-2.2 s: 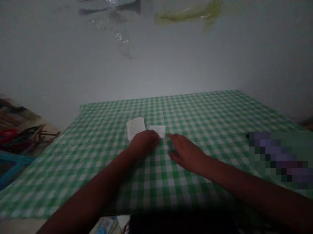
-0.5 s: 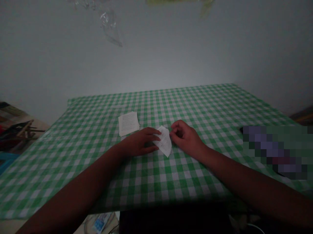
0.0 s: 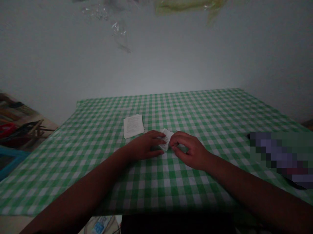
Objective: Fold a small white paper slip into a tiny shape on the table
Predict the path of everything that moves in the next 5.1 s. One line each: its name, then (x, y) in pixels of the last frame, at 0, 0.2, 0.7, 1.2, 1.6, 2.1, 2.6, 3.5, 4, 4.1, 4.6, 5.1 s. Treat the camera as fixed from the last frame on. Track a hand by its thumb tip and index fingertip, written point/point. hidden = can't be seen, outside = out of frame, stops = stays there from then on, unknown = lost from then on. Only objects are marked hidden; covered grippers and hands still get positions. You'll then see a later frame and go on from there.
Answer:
left hand: (162, 154)/(167, 145) (162, 155)/(166, 146) (163, 158)/(168, 146) (163, 155)/(168, 146) (165, 150)/(165, 148) (164, 149)/(165, 145) (157, 147)/(162, 140) (157, 149)/(161, 147) (158, 149)/(161, 148) (157, 149)/(161, 148) (156, 148)/(160, 148) (155, 147)/(160, 144)
right hand: (175, 149)/(171, 150) (173, 150)/(167, 148) (174, 147)/(165, 136) (174, 144)/(170, 140) (173, 144)/(165, 137) (170, 152)/(162, 145) (170, 153)/(162, 145) (163, 153)/(158, 149) (166, 153)/(160, 150) stops

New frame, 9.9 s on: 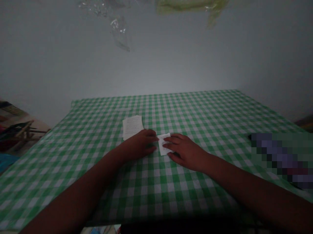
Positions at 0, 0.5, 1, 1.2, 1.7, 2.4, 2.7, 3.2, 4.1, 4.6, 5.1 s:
small folded white paper slip: (164, 144) (165, 144) (166, 145) (167, 148) (167, 149) (167, 149) (167, 150) (167, 149) stops
left hand: (155, 149)/(160, 141) (155, 150)/(160, 142) (155, 151)/(160, 142) (155, 153)/(163, 144) (155, 151)/(161, 142) (154, 150)/(161, 142) (154, 150)/(161, 142) (157, 150)/(163, 143) (161, 155)/(163, 151) (161, 155)/(163, 151) (159, 156)/(163, 152)
right hand: (169, 155)/(163, 147) (168, 155)/(162, 147) (166, 157)/(161, 144) (166, 162)/(160, 146) (166, 163)/(161, 147) (165, 165)/(161, 147) (166, 163)/(160, 147) (168, 157)/(160, 145) (166, 156)/(159, 142) (169, 157)/(160, 142) (169, 157)/(161, 146)

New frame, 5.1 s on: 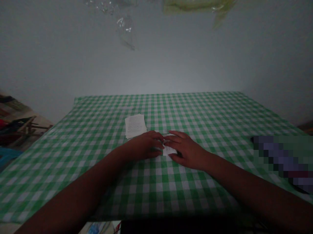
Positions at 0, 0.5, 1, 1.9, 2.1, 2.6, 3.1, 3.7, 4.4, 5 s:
small folded white paper slip: (169, 146) (169, 145) (168, 140) (169, 141) (169, 141) (170, 141) (170, 141) (171, 144) (168, 152) (168, 152)
left hand: (161, 155)/(165, 151) (159, 147)/(165, 142) (159, 147)/(165, 142) (162, 149)/(166, 146) (162, 149)/(165, 147) (164, 148)/(168, 143) (164, 148)/(169, 143) (164, 148)/(169, 146) (163, 146)/(168, 147) (159, 144)/(163, 143)
right hand: (171, 156)/(163, 144) (172, 155)/(165, 151) (178, 147)/(170, 145) (178, 142)/(171, 141) (178, 142)/(172, 140) (180, 145)/(171, 138) (180, 145)/(171, 137) (178, 143)/(175, 144) (175, 161)/(169, 155) (175, 161)/(168, 155)

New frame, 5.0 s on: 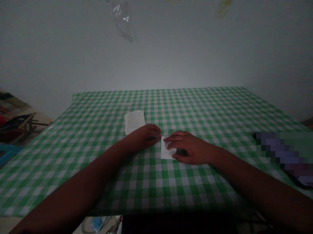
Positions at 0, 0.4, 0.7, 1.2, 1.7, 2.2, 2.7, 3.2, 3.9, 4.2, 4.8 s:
left hand: (158, 141)/(163, 140) (158, 141)/(163, 136) (158, 141)/(163, 140) (158, 141)/(162, 139) (158, 141)/(162, 141) (158, 140)/(162, 141) (158, 140)/(163, 139) (159, 146)/(162, 140) (163, 154)/(163, 140) (162, 154)/(162, 141) (161, 152)/(161, 139)
right hand: (174, 157)/(168, 152) (175, 157)/(164, 146) (174, 157)/(163, 146) (170, 156)/(163, 144) (170, 156)/(162, 144) (171, 156)/(163, 143) (171, 156)/(162, 143) (170, 158)/(162, 143) (172, 157)/(162, 143) (177, 161)/(165, 142) (172, 157)/(164, 140)

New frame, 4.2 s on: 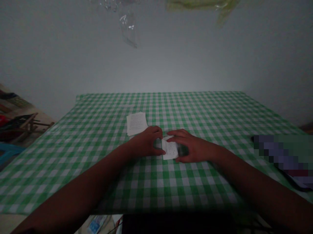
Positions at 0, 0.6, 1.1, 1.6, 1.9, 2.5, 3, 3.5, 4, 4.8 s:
right hand: (177, 162)/(167, 143) (173, 157)/(165, 141) (171, 156)/(165, 141) (179, 156)/(171, 145) (178, 155)/(172, 147) (178, 155)/(172, 146) (178, 155)/(172, 146) (178, 155)/(172, 146) (174, 152)/(169, 150) (174, 151)/(166, 145)

